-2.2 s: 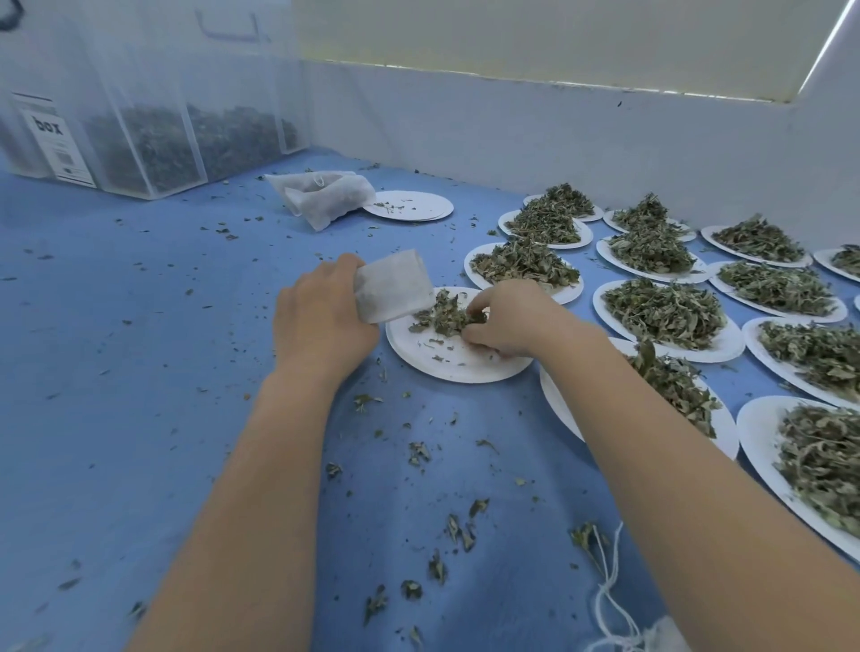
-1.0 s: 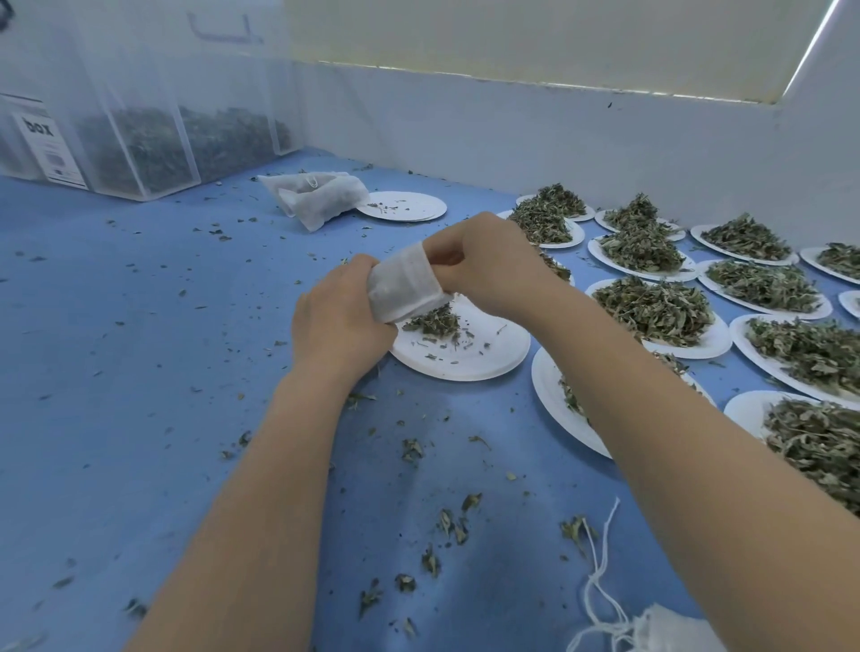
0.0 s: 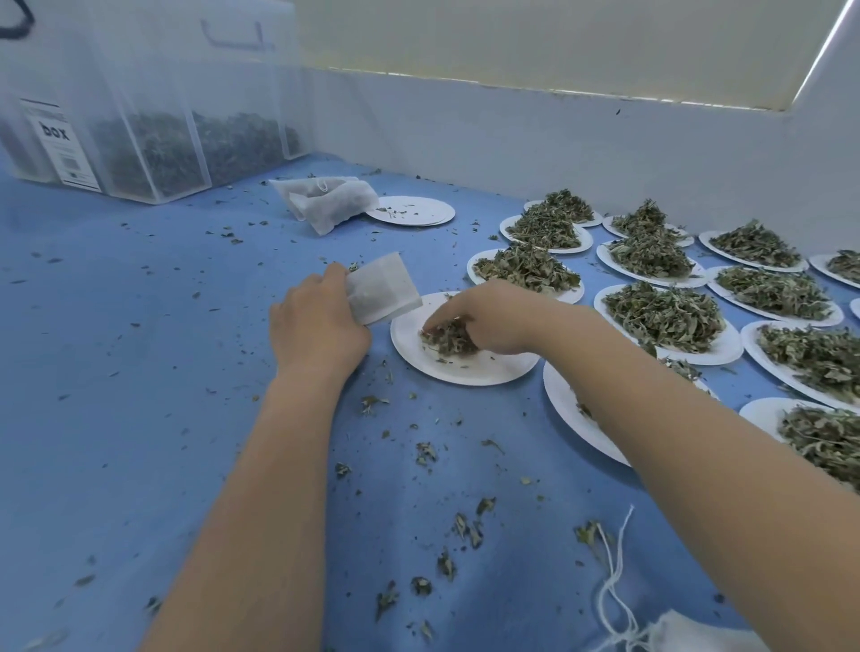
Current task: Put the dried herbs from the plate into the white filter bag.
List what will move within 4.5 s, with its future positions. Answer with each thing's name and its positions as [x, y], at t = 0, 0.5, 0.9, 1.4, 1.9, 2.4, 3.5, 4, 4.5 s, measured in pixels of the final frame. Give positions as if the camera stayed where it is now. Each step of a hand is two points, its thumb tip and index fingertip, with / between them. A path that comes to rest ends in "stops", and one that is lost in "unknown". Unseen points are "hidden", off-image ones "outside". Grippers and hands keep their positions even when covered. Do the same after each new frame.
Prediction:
white filter bag: [380, 289] [383, 292] [411, 306] [400, 287] [406, 286] [404, 283] [386, 290] [396, 286] [389, 279]
small pile of dried herbs: [450, 337] [448, 336] [462, 276] [435, 267] [447, 344] [447, 344] [447, 358] hidden hidden
left hand: [343, 319]/[340, 289] [345, 320]/[344, 289] [375, 322]/[381, 292] [384, 322]/[380, 284] [391, 316]/[389, 280] [392, 308]/[386, 273] [355, 317]/[354, 284] [382, 316]/[380, 277] [377, 314]/[365, 273]
right hand: [477, 313]/[419, 322] [455, 331]/[454, 338] [451, 291]/[441, 295] [444, 287]/[425, 288] [437, 286]/[413, 285] [427, 277]/[408, 271] [456, 356]/[447, 357] [424, 282]/[398, 261] [416, 376]/[495, 321]

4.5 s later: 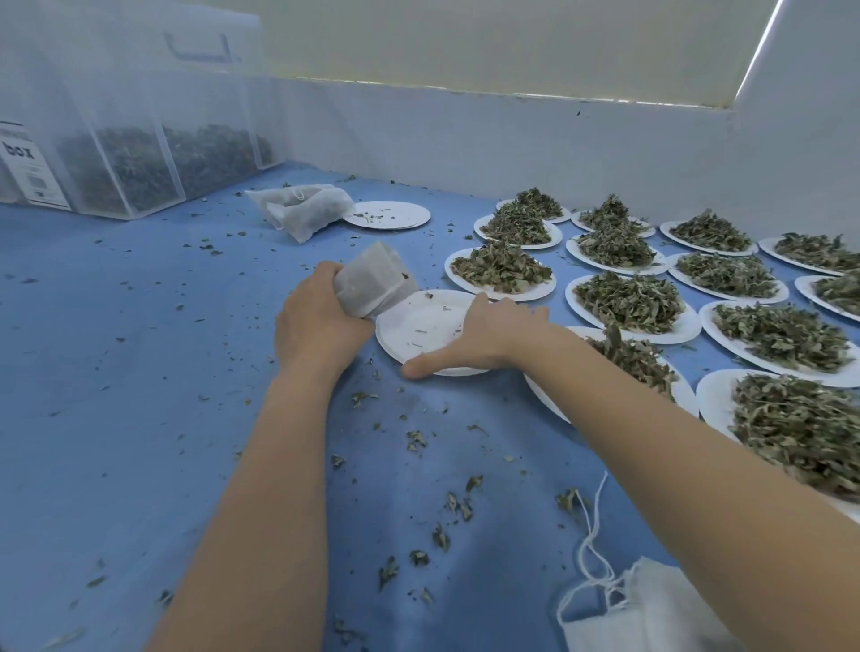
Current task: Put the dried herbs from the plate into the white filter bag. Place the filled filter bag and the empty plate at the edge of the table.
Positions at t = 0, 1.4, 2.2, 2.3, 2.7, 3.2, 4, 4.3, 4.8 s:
white filter bag: [371, 281] [324, 197] [300, 204] stops
white paper plate: [439, 331] [387, 203] [391, 209] stops
white filter bag: hidden hidden hidden hidden [655, 609] [655, 609] [651, 615] [618, 437] [492, 313]
left hand: [361, 315]/[347, 276] [327, 213]/[296, 196] [366, 218]/[365, 196] [374, 220]/[378, 199] [486, 277]/[496, 254] [661, 476]/[679, 488] [716, 560]/[705, 544] [684, 331]/[662, 320] [525, 163]/[534, 177]
right hand: [403, 371]/[474, 316] [358, 229]/[416, 217] [378, 223]/[398, 205] [389, 222]/[405, 201] [508, 291]/[503, 246] [674, 485]/[695, 493] [704, 597]/[701, 534] [682, 412]/[717, 343] [530, 237]/[555, 227]

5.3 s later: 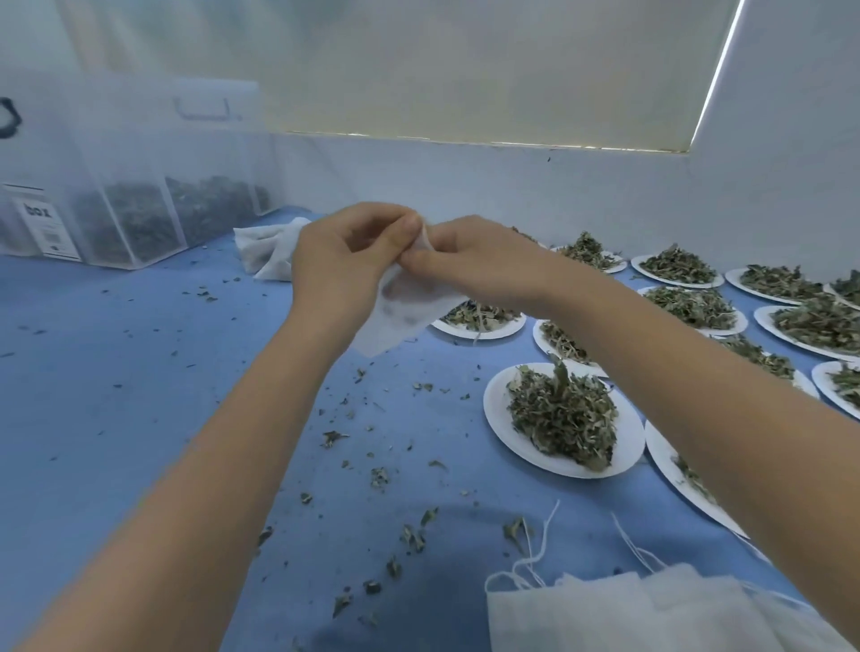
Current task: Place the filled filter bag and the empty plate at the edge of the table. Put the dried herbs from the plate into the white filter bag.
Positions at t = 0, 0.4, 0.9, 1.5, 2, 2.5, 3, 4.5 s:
white filter bag: [399, 298] [343, 294] [382, 297] [407, 304] [418, 304] [432, 290] stops
left hand: [412, 214]/[420, 212] [462, 314]/[419, 193] [379, 298]/[386, 257] [401, 309]/[407, 268] [411, 309]/[417, 270] [439, 297]/[433, 258] [439, 287]/[426, 261] [442, 292]/[426, 269]
right hand: [397, 244]/[398, 281] [415, 248]/[385, 262] [445, 252]/[445, 268] [460, 295]/[459, 292] [473, 247]/[468, 245] [467, 262]/[463, 256] [457, 273]/[454, 260] [453, 276]/[446, 246]

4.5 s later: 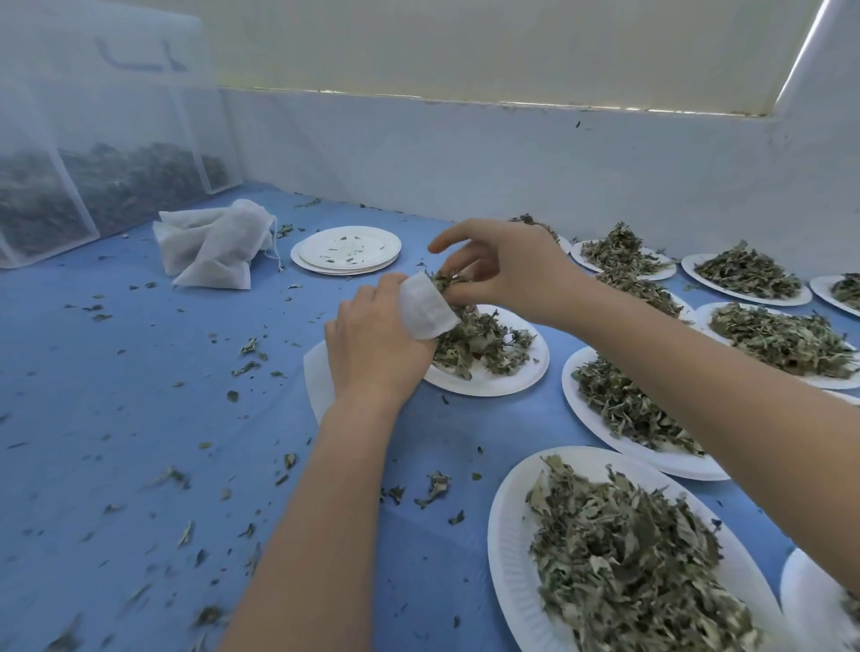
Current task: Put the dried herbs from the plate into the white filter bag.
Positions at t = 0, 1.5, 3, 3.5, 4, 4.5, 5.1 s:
white filter bag: [419, 309] [438, 312] [428, 311] [432, 310] [436, 313] [441, 313] [438, 301]
left hand: [427, 318]/[404, 282] [456, 323]/[433, 280] [444, 320]/[416, 284] [453, 312]/[431, 276] [449, 320]/[423, 282] [461, 315]/[435, 286] [425, 325]/[411, 269]
right hand: [442, 299]/[431, 252] [442, 309]/[452, 329] [437, 311]/[423, 289] [442, 302]/[446, 265] [463, 311]/[443, 293] [454, 319]/[428, 312] [446, 319]/[421, 296]

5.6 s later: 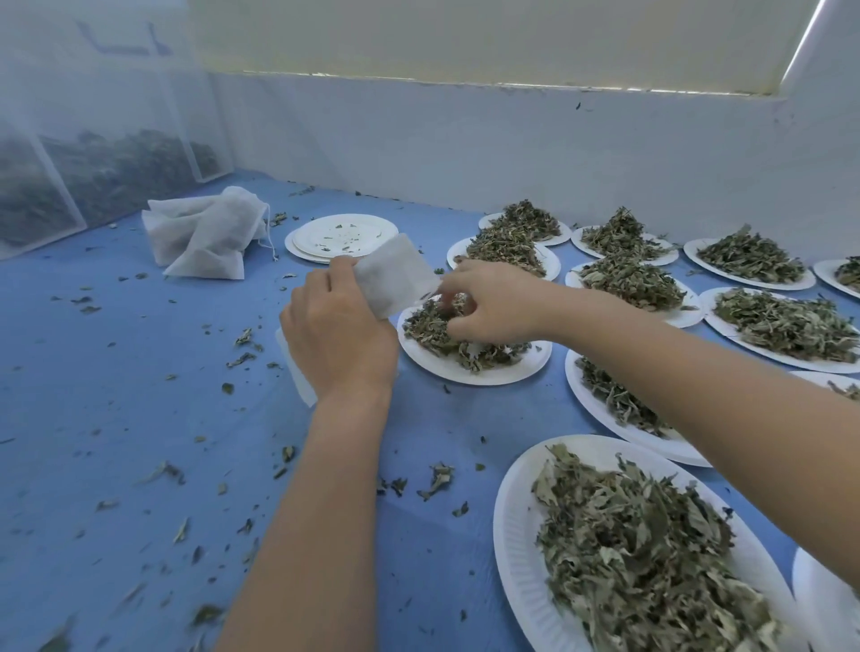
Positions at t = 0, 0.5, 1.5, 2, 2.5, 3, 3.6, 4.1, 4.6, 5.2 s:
white filter bag: [390, 278] [392, 284] [425, 297] [421, 299] [422, 301] [433, 307] [431, 295] [442, 301] [438, 300] [411, 288]
pile of dried herbs: [464, 341] [456, 338] [492, 336] [492, 336] [481, 328] [475, 323] [472, 333] stops
left hand: [356, 314]/[343, 269] [356, 321]/[348, 280] [424, 311]/[412, 273] [400, 314]/[398, 268] [395, 318]/[395, 273] [423, 321]/[415, 281] [434, 307]/[417, 272] [438, 322]/[427, 279] [448, 319]/[429, 275] [405, 311]/[388, 256]
right hand: [444, 322]/[421, 301] [444, 352]/[416, 327] [448, 291]/[429, 311] [469, 280]/[454, 266] [475, 342]/[468, 329] [445, 297]/[430, 289] [455, 283]/[436, 270] [440, 305]/[426, 297] [443, 312]/[425, 310] [474, 264]/[448, 257]

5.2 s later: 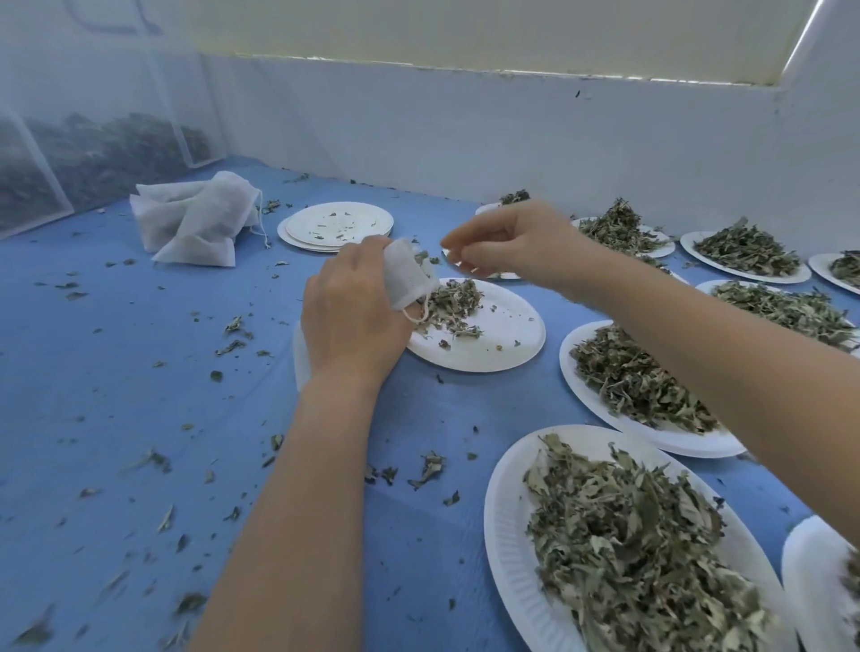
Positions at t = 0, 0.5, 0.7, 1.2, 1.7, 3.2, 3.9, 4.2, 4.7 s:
white filter bag: [404, 276] [410, 280] [408, 281] [417, 289] [409, 273] [390, 274] [402, 280] [414, 289] [429, 293]
pile of dried herbs: [450, 307] [450, 307] [446, 313] [491, 267] [446, 320] [446, 320] [457, 337] [471, 309] [449, 265]
left hand: [398, 300]/[381, 243] [398, 303]/[389, 247] [401, 302]/[388, 247] [407, 307]/[401, 255] [426, 287]/[400, 242] [371, 291]/[367, 241] [380, 301]/[381, 250] [399, 309]/[400, 260] [431, 307]/[415, 263]
right hand: [469, 251]/[442, 244] [469, 298]/[446, 283] [449, 328]/[444, 299] [496, 262]/[484, 266] [418, 280]/[385, 270] [457, 287]/[430, 286] [435, 338]/[432, 332] [466, 313]/[454, 313] [432, 289]/[420, 286]

